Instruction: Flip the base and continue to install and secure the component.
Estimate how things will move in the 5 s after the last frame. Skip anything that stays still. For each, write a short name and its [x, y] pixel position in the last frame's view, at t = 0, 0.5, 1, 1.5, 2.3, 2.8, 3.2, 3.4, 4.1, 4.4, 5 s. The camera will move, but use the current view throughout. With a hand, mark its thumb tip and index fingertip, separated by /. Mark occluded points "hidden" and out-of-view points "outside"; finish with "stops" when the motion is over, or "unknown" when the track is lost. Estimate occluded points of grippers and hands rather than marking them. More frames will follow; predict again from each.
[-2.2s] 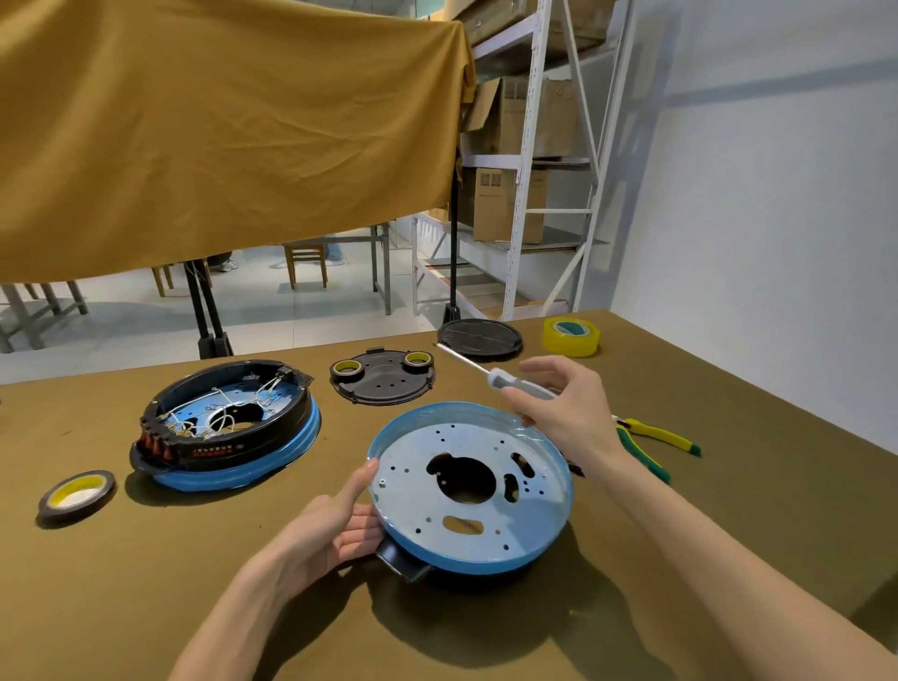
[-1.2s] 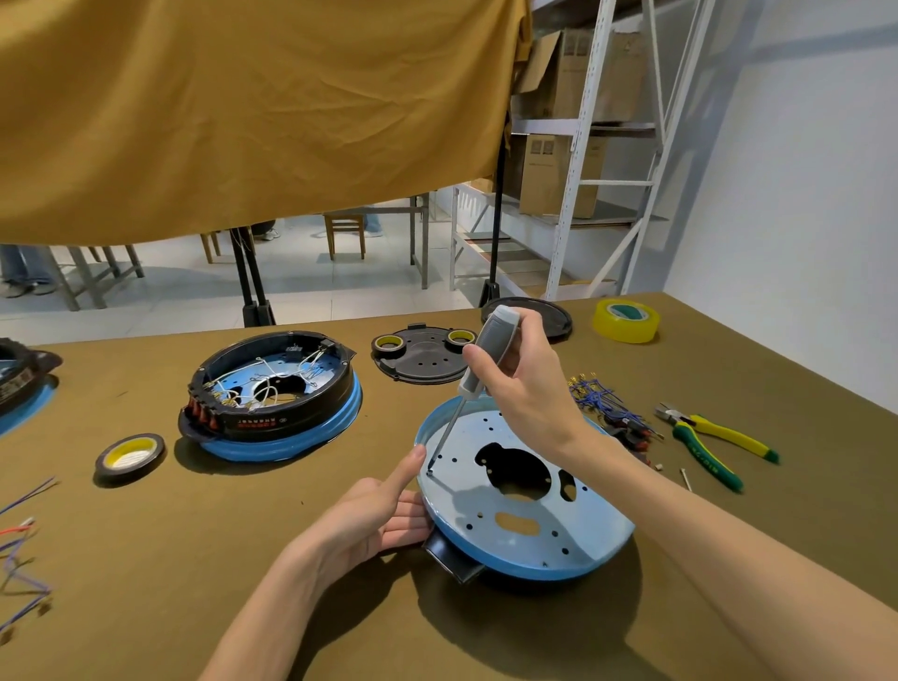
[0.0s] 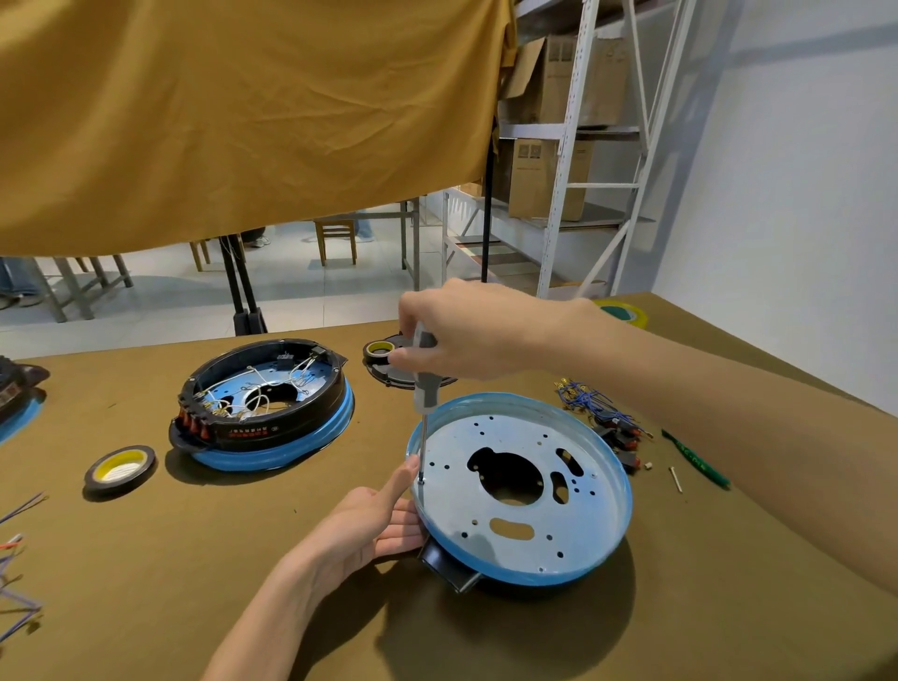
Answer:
right hand: [390, 354]/[409, 334] [405, 365]/[401, 332] [416, 363]/[413, 320] [386, 358]/[404, 321] [404, 353]/[412, 316] [415, 371]/[402, 318] [389, 350]/[402, 313] [399, 364]/[399, 321] [395, 367]/[387, 322] [410, 381]/[389, 328] [388, 360]/[399, 329]

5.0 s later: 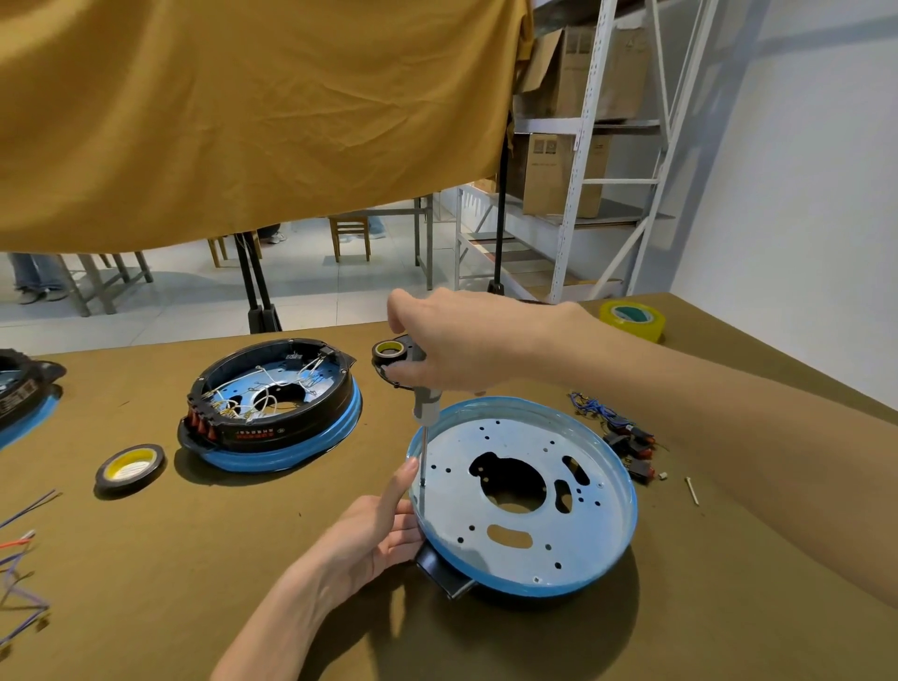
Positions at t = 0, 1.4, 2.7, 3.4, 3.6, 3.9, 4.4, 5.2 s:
right hand: [392, 366]/[404, 334] [389, 375]/[400, 332] [406, 384]/[403, 327] [395, 375]/[413, 349] [409, 375]/[414, 357] [415, 393]/[422, 373] [414, 385]/[434, 372] [416, 388]/[431, 375]

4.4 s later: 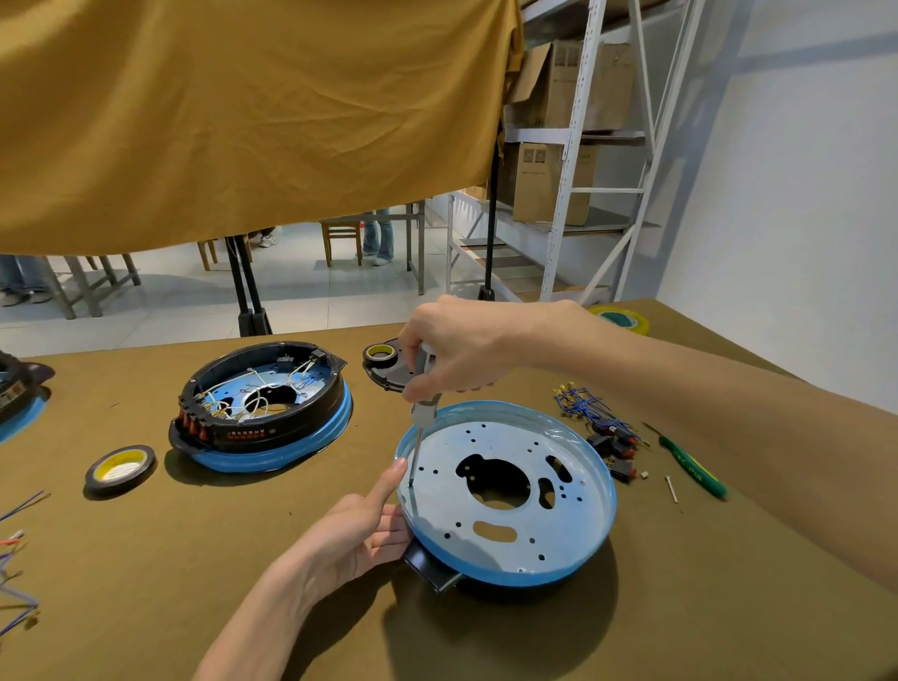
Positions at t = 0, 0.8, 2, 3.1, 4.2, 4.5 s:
round blue base with black ring: [505, 494] [505, 495] [494, 476] [483, 476] [495, 476] [491, 443]
gray and white screwdriver: [424, 409] [417, 405] [553, 400] [637, 523] stops
small silver nut: [644, 475] [644, 475] [644, 475] [644, 475] [615, 470] hidden
left hand: [411, 461]/[423, 519] [411, 464]/[421, 517] [422, 461]/[415, 475] [398, 467]/[407, 461] [549, 569]/[545, 525] [526, 469]/[518, 445]
right hand: [404, 385]/[423, 373] [405, 388]/[420, 375] [547, 403]/[546, 412] [682, 478]/[676, 479] [627, 432]/[623, 435] [620, 420]/[622, 423]

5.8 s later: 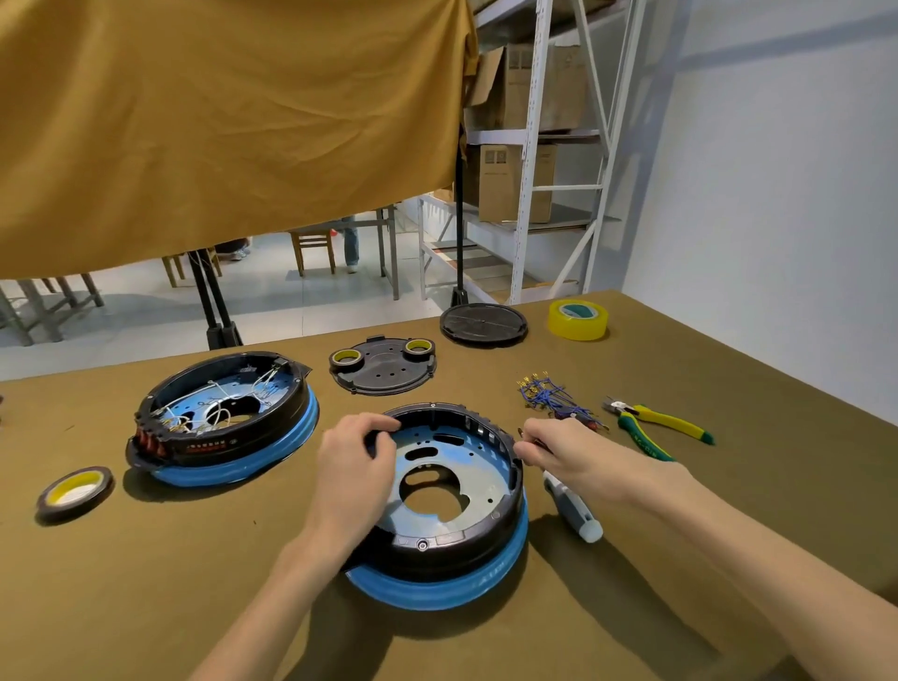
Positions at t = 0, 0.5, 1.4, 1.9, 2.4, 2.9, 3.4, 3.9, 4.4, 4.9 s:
round blue base with black ring: [435, 506] [428, 505] [428, 504] [428, 500] [423, 483] [426, 475] [392, 445] [476, 522] [479, 540] [487, 559]
small silver nut: hidden hidden hidden hidden hidden hidden hidden hidden [400, 445] [388, 478]
left hand: [383, 430]/[399, 418] [473, 451]/[486, 451] [502, 455]/[506, 444] [534, 506]/[525, 436] [508, 463]/[501, 405] [504, 436]/[494, 378] [437, 379]/[389, 336] [399, 427]/[412, 456] [389, 434]/[413, 469] [385, 457]/[392, 514]
right hand: [512, 442]/[531, 460] [500, 448]/[521, 463] [505, 434]/[526, 461] [539, 460]/[518, 437] [530, 432]/[525, 442] [509, 428]/[521, 431] [516, 331]/[497, 363] [452, 400]/[446, 389] [407, 440]/[403, 437] [400, 473]/[385, 472]

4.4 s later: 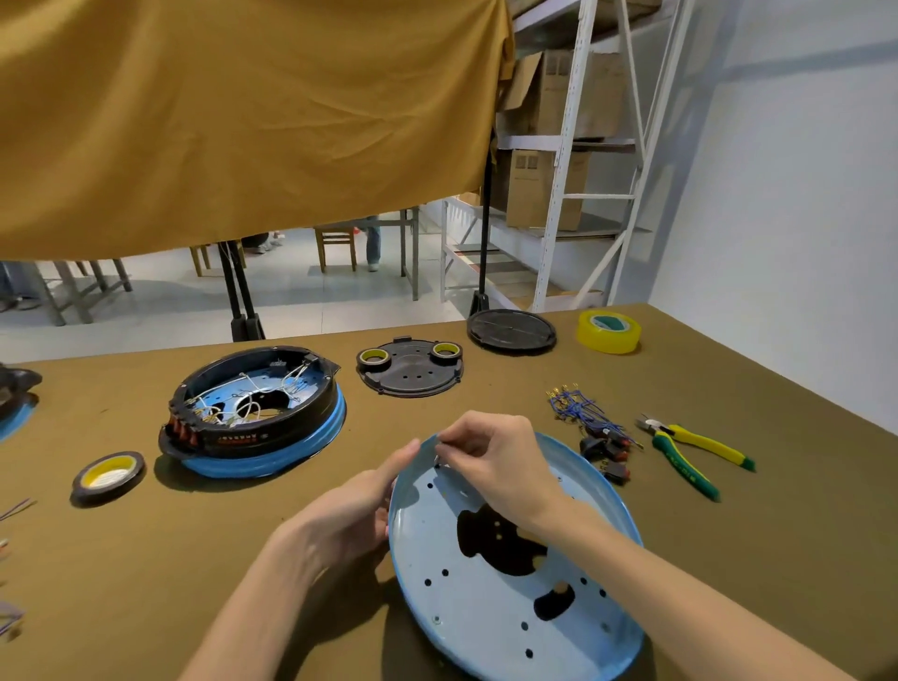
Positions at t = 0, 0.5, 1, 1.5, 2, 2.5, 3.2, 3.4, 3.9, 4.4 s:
round blue base with black ring: [514, 556] [522, 576] [527, 578] [530, 579] [529, 579] [531, 578] [529, 579] [520, 571] [459, 495] [503, 506]
gray and white screwdriver: [634, 530] [634, 530] [634, 530] [634, 530] [634, 530] hidden hidden hidden [597, 515] [566, 411]
small silver nut: [438, 452] [425, 485] [428, 486] [433, 491] [432, 489] [431, 488] [430, 487] [430, 487] [371, 460] [407, 473]
left hand: [427, 440]/[445, 477] [422, 464]/[421, 521] [423, 464]/[431, 525] [420, 465]/[429, 532] [418, 467]/[429, 533] [419, 465]/[432, 531] [430, 470]/[441, 527] [432, 491]/[436, 508] [370, 470]/[370, 477] [404, 451]/[412, 515]
right hand: [443, 447]/[440, 444] [435, 480]/[419, 479] [430, 482]/[429, 480] [425, 491]/[435, 483] [430, 479]/[431, 487] [421, 492]/[431, 482] [422, 492]/[440, 493] [461, 456]/[470, 462] [569, 490]/[587, 486] [550, 400]/[543, 401]

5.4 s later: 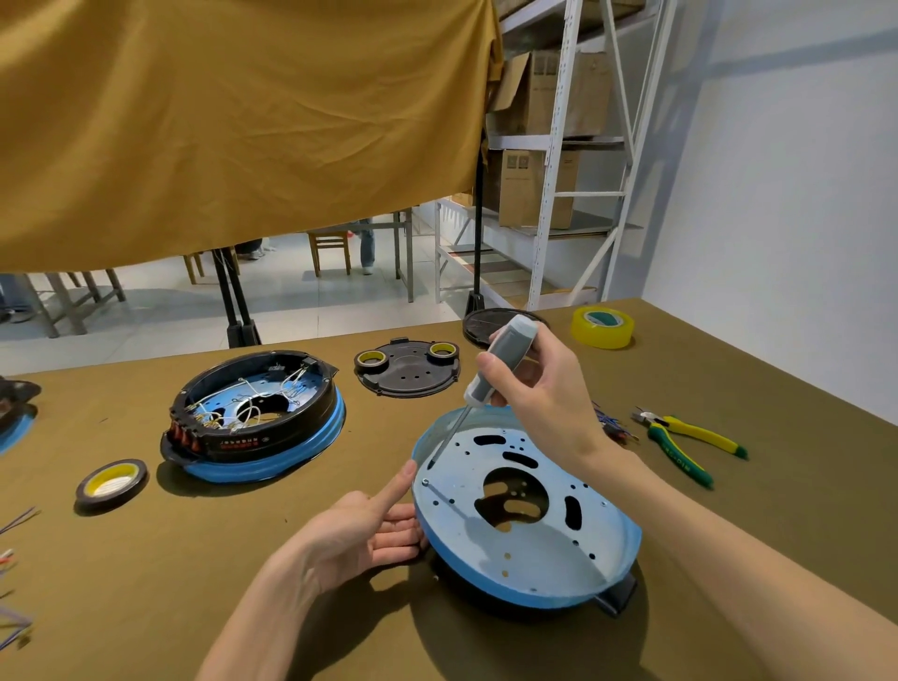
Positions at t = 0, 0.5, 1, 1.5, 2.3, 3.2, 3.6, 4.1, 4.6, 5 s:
gray and white screwdriver: [481, 389] [467, 402] [457, 400] [440, 403] [445, 408] [445, 406] [438, 411] [431, 407] [436, 409] [443, 412]
left hand: [422, 470]/[423, 518] [423, 480]/[420, 527] [424, 481]/[422, 533] stops
right hand: [479, 357]/[493, 347] [462, 371]/[475, 359] [447, 382]/[458, 335] [413, 377]/[432, 360] [427, 380]/[424, 358] [430, 383]/[420, 336] [405, 372]/[409, 335] [398, 369]/[401, 326] [401, 372]/[423, 354] [423, 385]/[421, 346]

